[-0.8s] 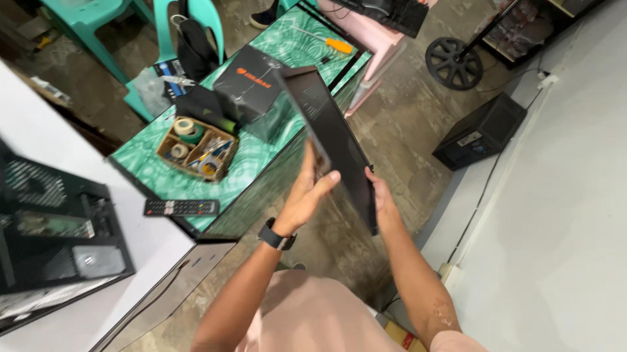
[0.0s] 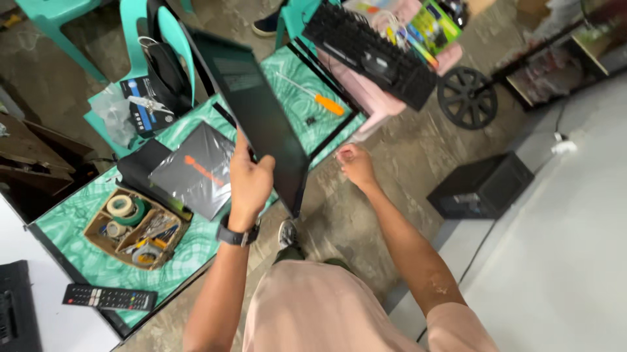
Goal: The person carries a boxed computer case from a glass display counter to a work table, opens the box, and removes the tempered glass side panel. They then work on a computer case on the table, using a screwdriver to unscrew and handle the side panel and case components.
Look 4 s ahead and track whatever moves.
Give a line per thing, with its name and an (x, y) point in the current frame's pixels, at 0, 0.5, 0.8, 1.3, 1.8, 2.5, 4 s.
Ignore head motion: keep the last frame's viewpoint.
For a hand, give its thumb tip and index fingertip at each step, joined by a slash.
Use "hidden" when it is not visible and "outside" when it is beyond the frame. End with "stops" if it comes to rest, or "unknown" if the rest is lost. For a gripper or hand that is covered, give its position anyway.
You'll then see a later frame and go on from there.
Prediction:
black computer case side panel: (257, 117) (256, 108) (258, 110) (261, 112) (259, 129) (270, 126) (275, 112)
orange-handled screwdriver: (317, 98) (317, 98) (317, 98) (317, 98) (317, 98) (322, 84) (306, 86)
left hand: (269, 157)/(250, 107) (264, 143)/(242, 106) (263, 139)/(238, 107) (259, 144)/(237, 116) (253, 153)/(233, 143) (267, 155)/(231, 159) (306, 128)/(302, 117)
right hand: (336, 151)/(337, 148) (308, 130)/(300, 115) (306, 126)/(295, 123) (305, 125)/(293, 120) (306, 118)/(299, 114) (312, 103)/(305, 98) (318, 97)/(306, 90)

